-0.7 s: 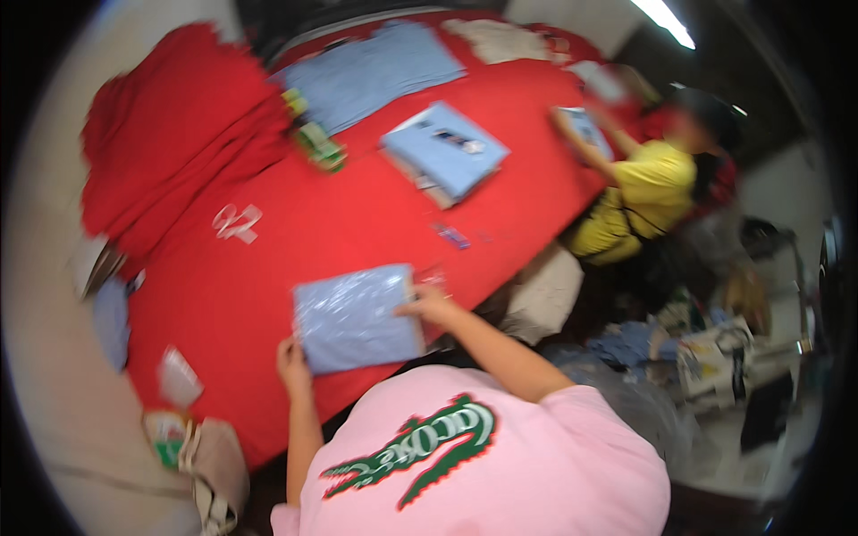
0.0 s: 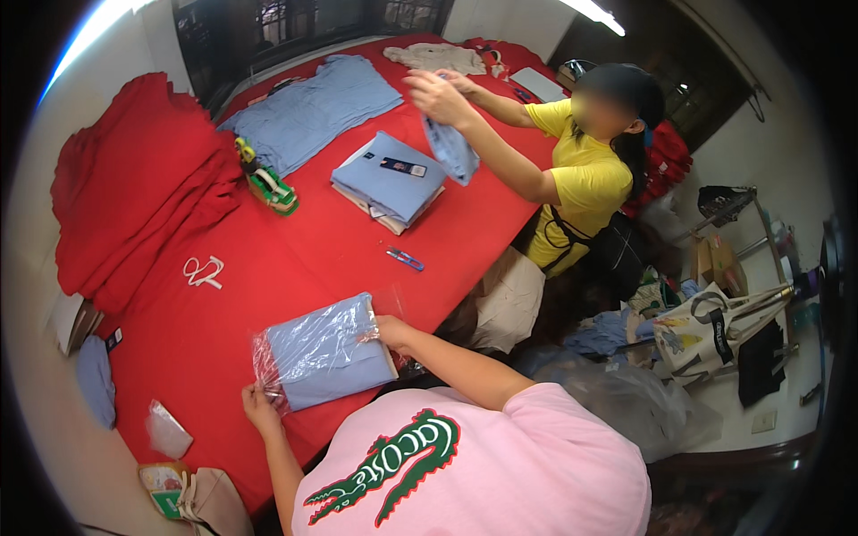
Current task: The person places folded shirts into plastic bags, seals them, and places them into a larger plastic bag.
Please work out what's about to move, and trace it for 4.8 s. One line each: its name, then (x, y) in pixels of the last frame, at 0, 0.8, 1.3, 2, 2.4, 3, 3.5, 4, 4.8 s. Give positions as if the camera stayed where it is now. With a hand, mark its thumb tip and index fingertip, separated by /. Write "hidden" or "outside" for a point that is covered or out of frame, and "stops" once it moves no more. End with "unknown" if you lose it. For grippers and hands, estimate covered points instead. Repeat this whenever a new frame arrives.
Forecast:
folded light blue shirt: (328, 352) (388, 298) (374, 295) stops
clear plastic bag: (315, 346) (220, 364) (250, 382) (270, 361) (274, 364) (268, 356) (264, 355) (262, 360) (252, 347)
left hand: (254, 385)/(259, 386) (207, 441)/(204, 442) (319, 426)/(316, 424) (283, 406)/(277, 402) (256, 395)/(245, 398) (277, 359)/(252, 343) (278, 360)/(253, 341) (276, 364)/(252, 349) (274, 371)/(259, 361)
right hand: (356, 339)/(352, 330) (423, 291)/(430, 271) (308, 379)/(278, 382) (317, 349)/(315, 348) (301, 332)/(303, 323) (284, 357)/(269, 323) (281, 356)/(271, 324) (273, 378)/(252, 342) (288, 361)/(262, 352)

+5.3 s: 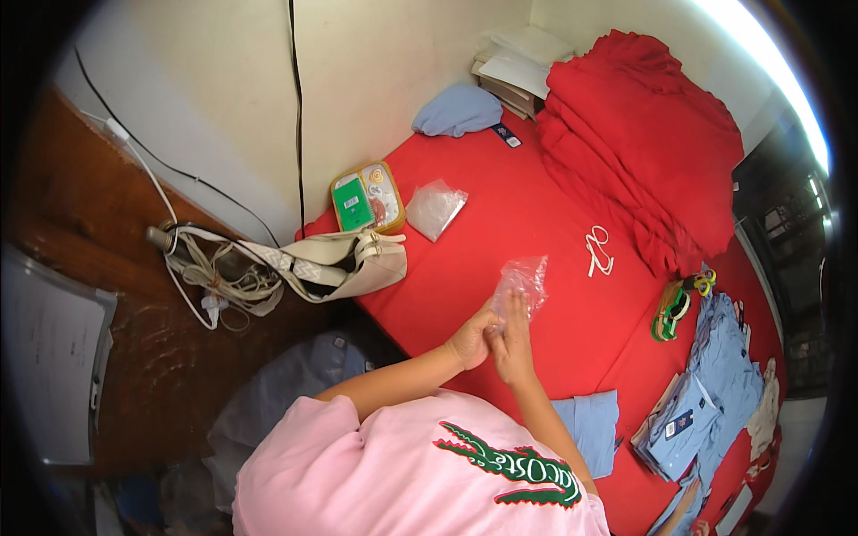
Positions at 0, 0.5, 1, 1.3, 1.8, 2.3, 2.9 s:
clear plastic bag: (519, 289) (403, 108) (417, 166) (442, 169) (481, 305) (494, 342) (496, 331)
clear plastic bag: (436, 209) (436, 209) (513, 236) (557, 340) (556, 334) (609, 340) (536, 294)
left hand: (499, 313)/(511, 292) (426, 140)/(413, 112) (441, 193)/(420, 169) (433, 189)/(439, 181) (483, 351)/(486, 354) (508, 321)/(531, 327) (503, 291)/(508, 288)
right hand: (489, 329)/(508, 293) (455, 235)/(464, 227) (539, 260)/(535, 256) (593, 343)/(595, 342) (555, 340)/(582, 337) (614, 379)/(627, 357) (556, 338)/(561, 344)

